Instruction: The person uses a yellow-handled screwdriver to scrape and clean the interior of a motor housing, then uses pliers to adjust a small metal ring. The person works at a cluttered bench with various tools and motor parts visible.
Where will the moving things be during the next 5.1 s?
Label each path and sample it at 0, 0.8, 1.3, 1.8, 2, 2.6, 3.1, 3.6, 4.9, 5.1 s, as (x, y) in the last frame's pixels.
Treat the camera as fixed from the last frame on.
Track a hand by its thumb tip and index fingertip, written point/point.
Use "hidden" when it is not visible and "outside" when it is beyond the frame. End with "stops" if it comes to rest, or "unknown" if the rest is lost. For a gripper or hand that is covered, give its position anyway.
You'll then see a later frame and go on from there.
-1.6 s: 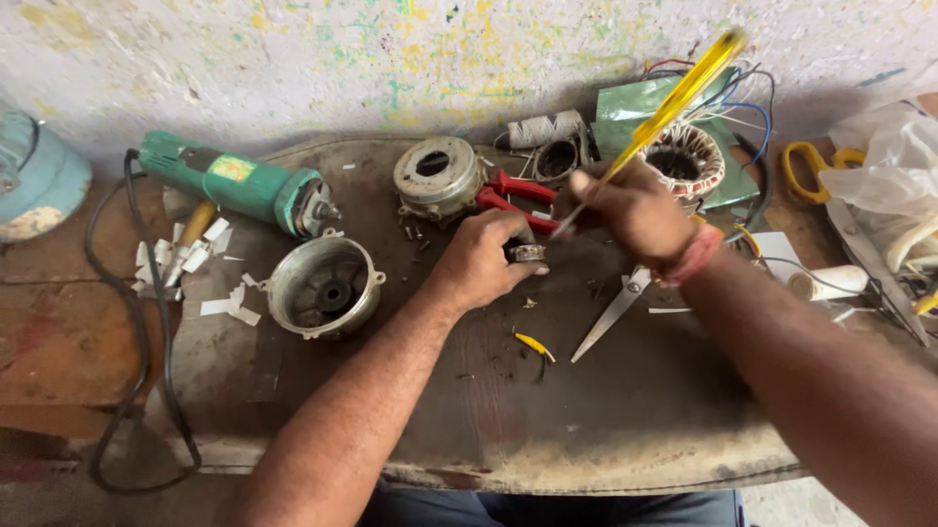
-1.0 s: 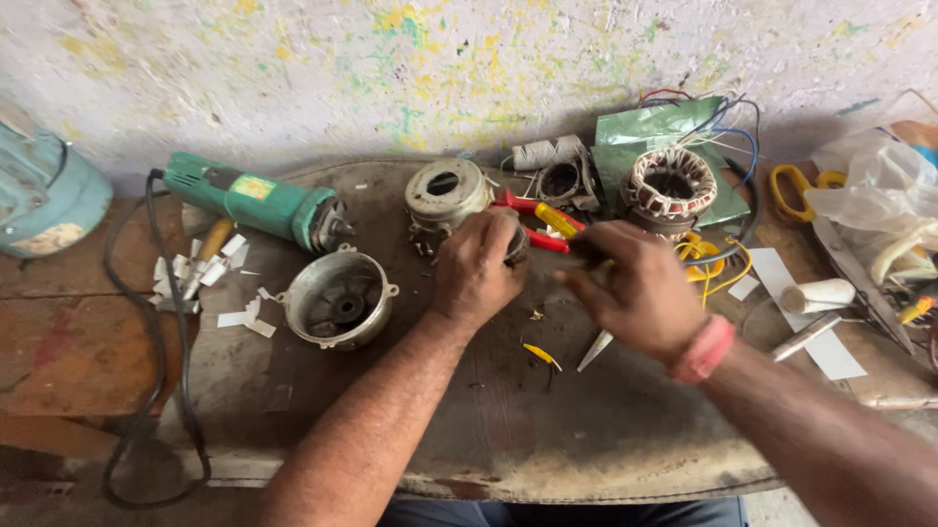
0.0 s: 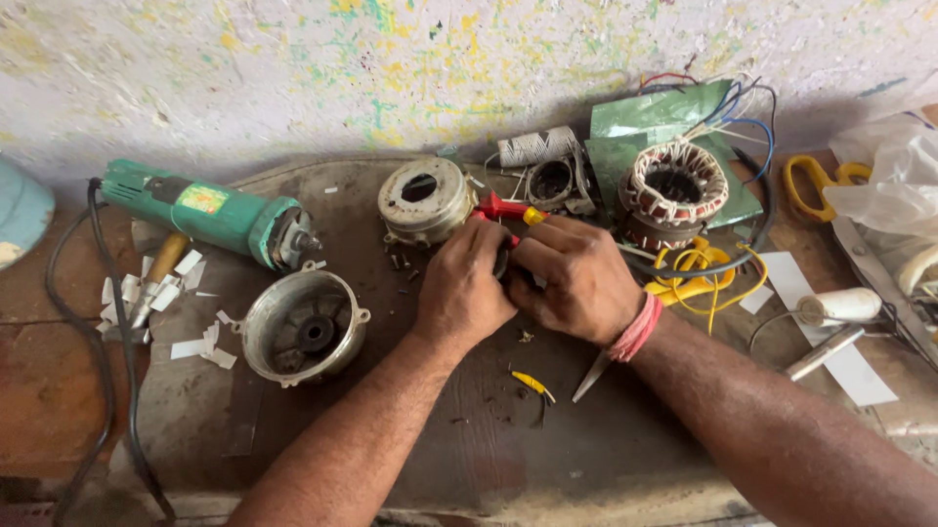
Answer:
yellow-handled screwdriver: (538, 218) (538, 218) (538, 218) (538, 218) (538, 218) (538, 218) (538, 218) (538, 218) (595, 179) (623, 193)
small metal bearing ring: (503, 263) (490, 262) (495, 260) (505, 270) (509, 271) (497, 262) (485, 248) (499, 253) (515, 270) (519, 270)
left hand: (513, 270)/(505, 238) (512, 259)/(502, 231) (510, 271)/(503, 230) (512, 279)/(513, 242) (514, 282)/(515, 248) (537, 267)/(519, 231) (486, 228)/(498, 216) (487, 226)/(511, 231) (519, 281)/(514, 256) (528, 286)/(519, 255)
right hand: (521, 278)/(530, 266) (554, 266)/(547, 252) (517, 277)/(520, 250) (530, 272)/(532, 256) (533, 274)/(540, 252) (565, 245)/(541, 236) (534, 238)/(546, 221) (514, 282)/(532, 248) (581, 222)/(599, 203) (597, 239)/(614, 225)

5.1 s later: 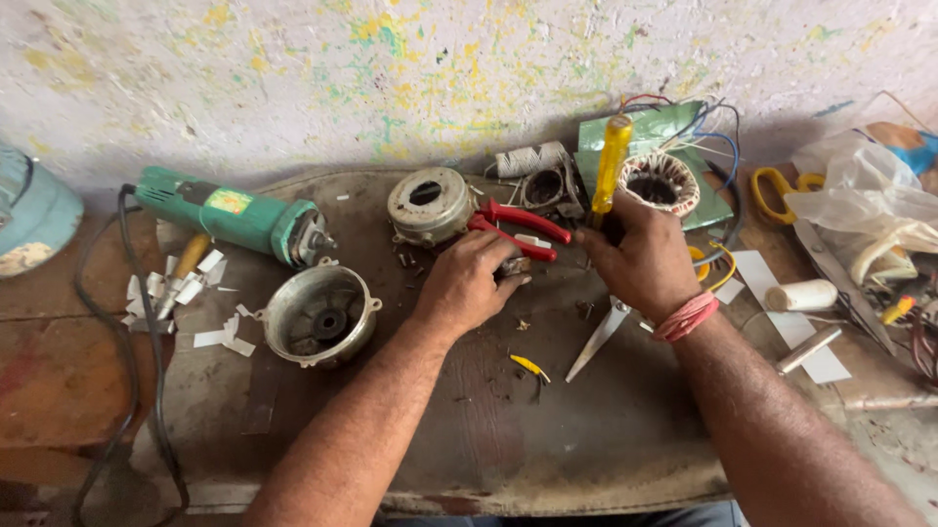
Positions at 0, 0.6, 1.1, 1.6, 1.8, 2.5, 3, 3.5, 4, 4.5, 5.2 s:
yellow-handled screwdriver: (604, 196) (634, 208) (621, 190) (604, 183) (597, 180) (630, 188) (628, 197) (637, 190) (613, 180) (600, 185) (627, 194)
right hand: (583, 237)/(597, 226) (569, 236)/(572, 236) (563, 231)/(565, 225) (554, 232)/(554, 230) (552, 235)/(552, 231) (575, 226)/(573, 219) (568, 233)/(572, 230) (572, 229)/(574, 225) (565, 224)/(562, 224) (556, 234)/(556, 228) (566, 235)/(572, 229)

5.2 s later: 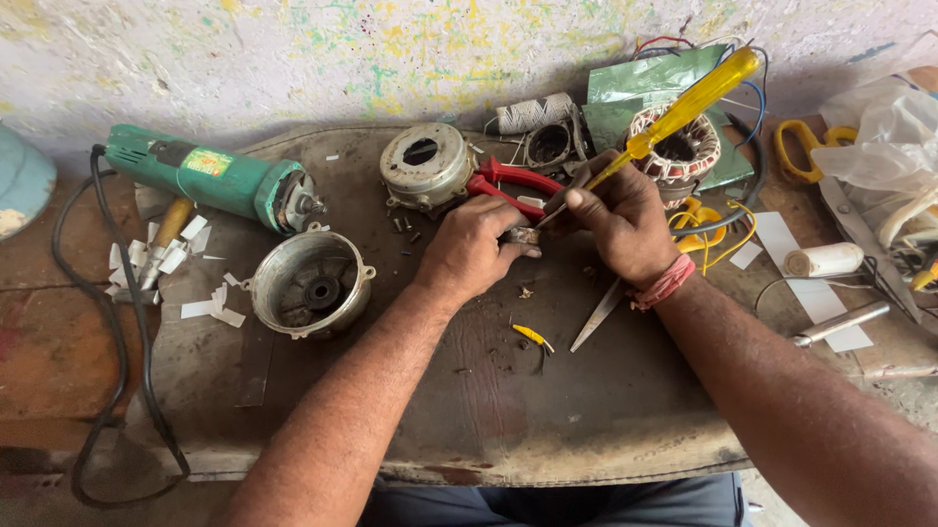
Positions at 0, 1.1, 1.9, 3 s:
yellow-handled screwdriver: (640, 145) (612, 131) (592, 133) (600, 126)
right hand: (572, 194)/(578, 186) (549, 204)/(557, 197) (544, 217)/(551, 210) (543, 212)/(547, 206)

